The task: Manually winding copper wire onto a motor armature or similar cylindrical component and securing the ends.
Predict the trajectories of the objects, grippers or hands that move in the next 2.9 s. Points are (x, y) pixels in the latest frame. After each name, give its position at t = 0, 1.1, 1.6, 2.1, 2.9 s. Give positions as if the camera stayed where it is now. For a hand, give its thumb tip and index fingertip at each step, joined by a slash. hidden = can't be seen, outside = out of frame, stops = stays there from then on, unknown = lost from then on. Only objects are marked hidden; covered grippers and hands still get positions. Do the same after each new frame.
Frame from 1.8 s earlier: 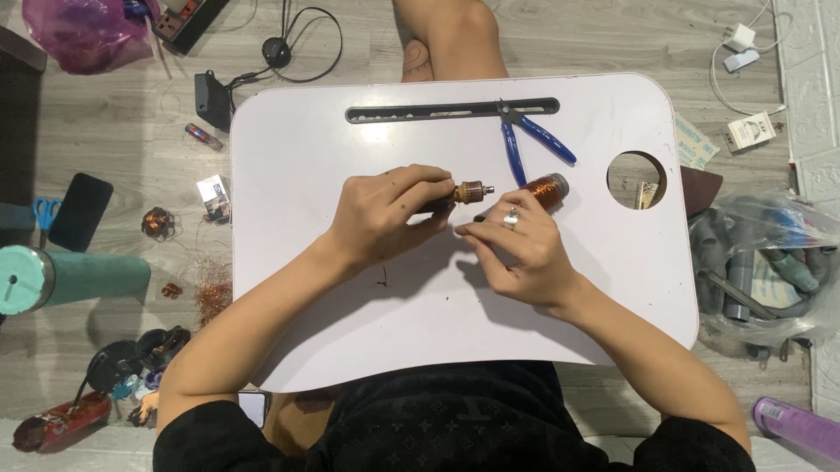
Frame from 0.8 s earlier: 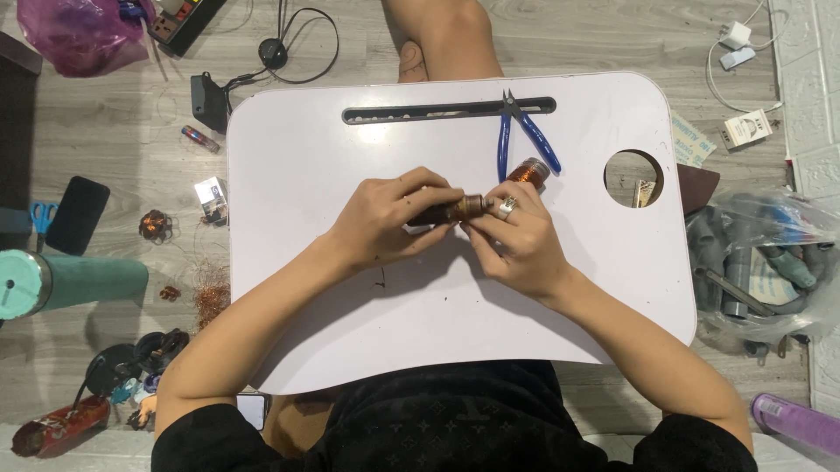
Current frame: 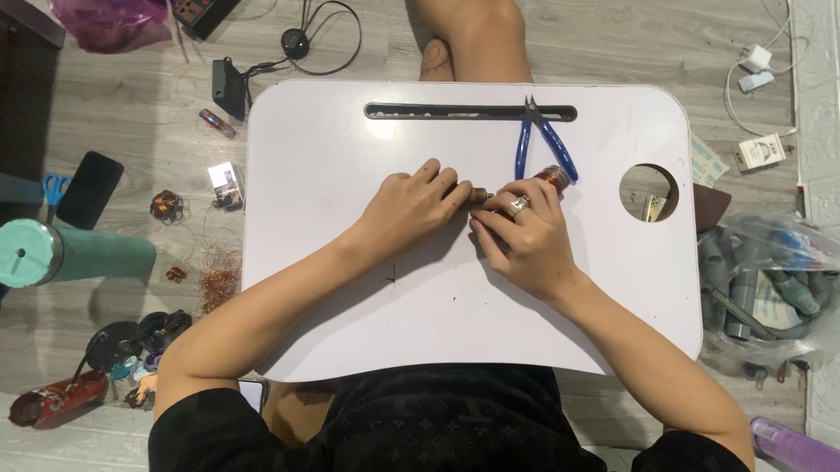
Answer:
motor armature: (444, 197) (396, 204) stops
left hand: (448, 197)/(458, 186) (378, 232)/(382, 186) (227, 295)/(226, 304) (223, 344)/(220, 349) (249, 351)/(248, 352)
right hand: (474, 216)/(477, 217) (769, 224)/(772, 226) (732, 265)/(739, 256) (653, 259)/(657, 253) (628, 322)/(630, 321)

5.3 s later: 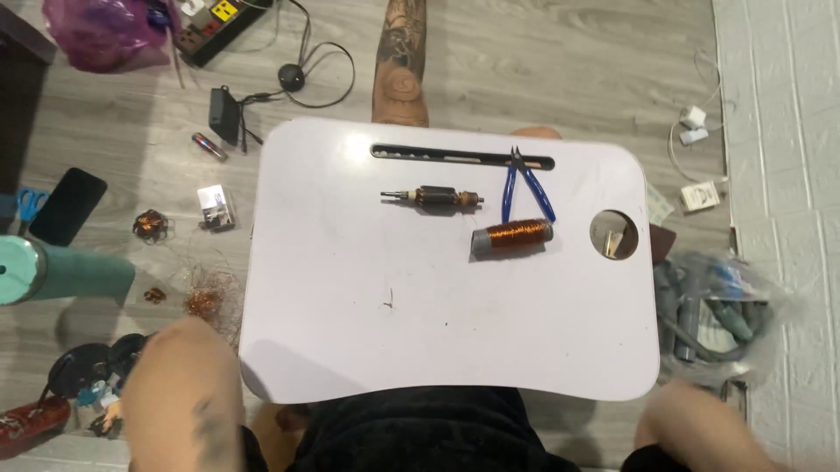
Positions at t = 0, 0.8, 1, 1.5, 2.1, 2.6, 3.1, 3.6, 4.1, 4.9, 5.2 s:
motor armature: (436, 198) (427, 192) (426, 189) (433, 231) (443, 237) (437, 216) (433, 223) (433, 235) (437, 213) (445, 240) (442, 215)
spool of copper wire: (512, 237) (506, 237) (503, 238) (533, 231) hidden hidden (500, 228) (484, 226) stops
left hand: (341, 203)/(345, 180) (447, 198)/(444, 179) (443, 195)/(445, 172) (455, 230)/(453, 220) (459, 239)/(465, 224) (455, 219)/(458, 205) (451, 225)/(452, 210) (453, 231)/(450, 222) (456, 221)/(457, 201) (457, 243)/(456, 231) (458, 225)/(453, 206)
right hand: (810, 329)/(761, 281) (460, 232)/(460, 236) (460, 236)/(460, 243) (479, 239)/(477, 242) (477, 234)/(469, 242) (462, 234)/(462, 236) (464, 242)/(469, 249) (472, 225)/(468, 230) (464, 232)/(460, 237) (468, 228)/(464, 227) (460, 237)/(458, 238)

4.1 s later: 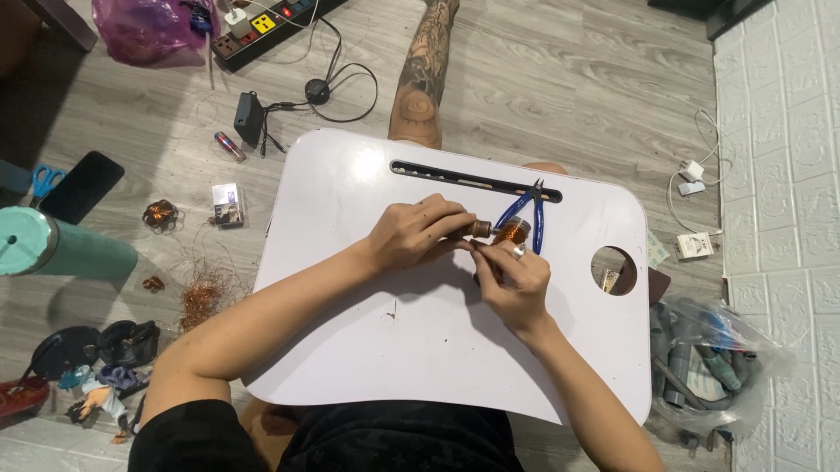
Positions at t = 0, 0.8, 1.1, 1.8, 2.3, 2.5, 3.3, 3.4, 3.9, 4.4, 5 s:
motor armature: (453, 227) (459, 255) (457, 229) (457, 259) (454, 227) (453, 251) (459, 237) (456, 245) (456, 226) (464, 257) (460, 227)
left hand: (470, 236)/(472, 217) (470, 258)/(470, 246) (472, 241)/(468, 222) (472, 259)/(469, 249) (471, 238)/(468, 219) (476, 257)/(473, 243) (475, 240)/(472, 230) (476, 248)/(471, 239) (472, 236)/(468, 222) (479, 256)/(475, 248) (473, 236)/(469, 221)
right hand: (477, 248)/(473, 253) (481, 245)/(477, 243) (473, 253)/(471, 254) (486, 245)/(481, 243) (477, 257)/(473, 254) (488, 251)/(478, 252) (495, 244)/(485, 245) (497, 241)/(487, 242) (481, 250)/(476, 254) (495, 236)/(490, 237) (482, 244)/(480, 247)

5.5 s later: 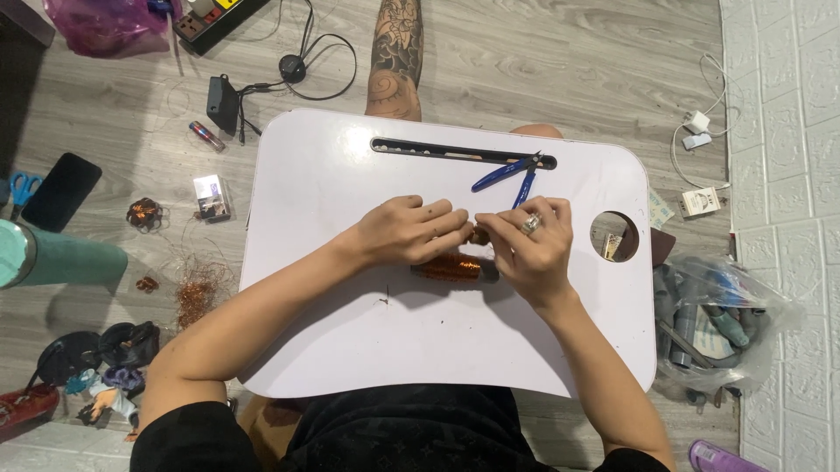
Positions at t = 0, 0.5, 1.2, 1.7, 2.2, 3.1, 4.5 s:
motor armature: (451, 233) (442, 203) (452, 231) (452, 236) (431, 188) (439, 258) (445, 211)
left hand: (467, 233)/(463, 224) (460, 208)/(454, 196) (460, 229)/(465, 222) (463, 237)/(465, 229) (451, 190)/(447, 177) (463, 258)/(453, 247) (463, 226)/(461, 198)
right hand: (485, 213)/(477, 218) (470, 229)/(465, 230) (487, 208)/(480, 209) (475, 220)/(466, 217) (464, 235)/(457, 234) (510, 202)/(501, 202) (480, 231)/(473, 238)

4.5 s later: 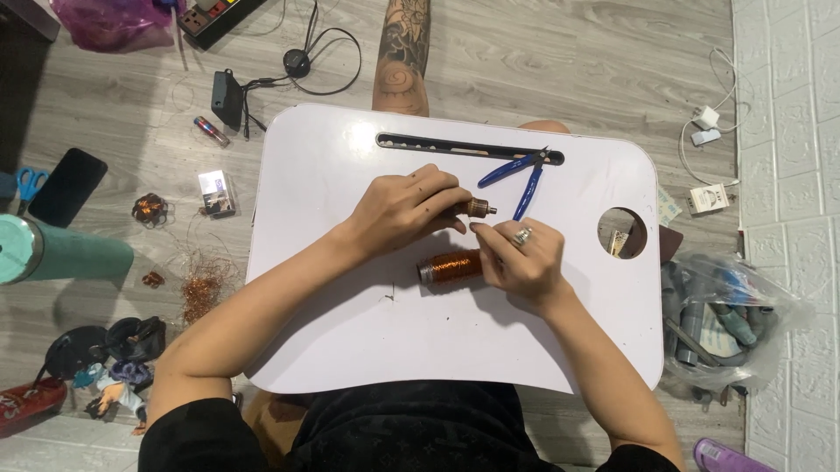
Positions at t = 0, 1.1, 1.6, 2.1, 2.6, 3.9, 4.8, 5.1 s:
motor armature: (449, 207) (439, 207) (452, 228) (438, 203) (441, 210) (429, 180) (433, 195) (433, 207)
left hand: (468, 222)/(465, 194) (468, 217)/(465, 199) (474, 232)/(477, 218) (463, 216)/(457, 193) (463, 217)/(454, 200) (453, 191)/(449, 165) (456, 204)/(451, 183) (466, 223)/(463, 198)
right hand: (484, 227)/(478, 234) (481, 224)/(478, 230) (482, 216)/(478, 214) (470, 233)/(467, 238) (493, 213)/(491, 217) (475, 215)/(469, 215) (456, 243)/(463, 249) (474, 220)/(473, 223)

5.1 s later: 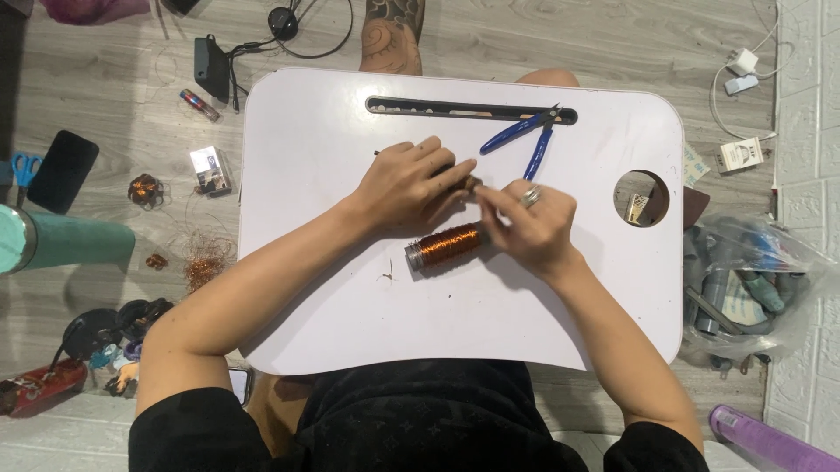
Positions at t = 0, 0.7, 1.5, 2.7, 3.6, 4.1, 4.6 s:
motor armature: (438, 178) (451, 181) (447, 164) (439, 155) (448, 210) (447, 216) (440, 153)
left hand: (474, 195)/(471, 168) (470, 200)/(472, 174) (471, 174)/(466, 158) (464, 165)/(459, 134) (476, 216)/(483, 198) (469, 225)/(477, 208) (466, 172)/(470, 134)
right hand: (483, 192)/(481, 195) (477, 187)/(473, 191) (490, 191)/(484, 189) (477, 187)/(473, 188) (513, 166)/(505, 163) (491, 162)/(484, 158) (470, 196)/(460, 199)

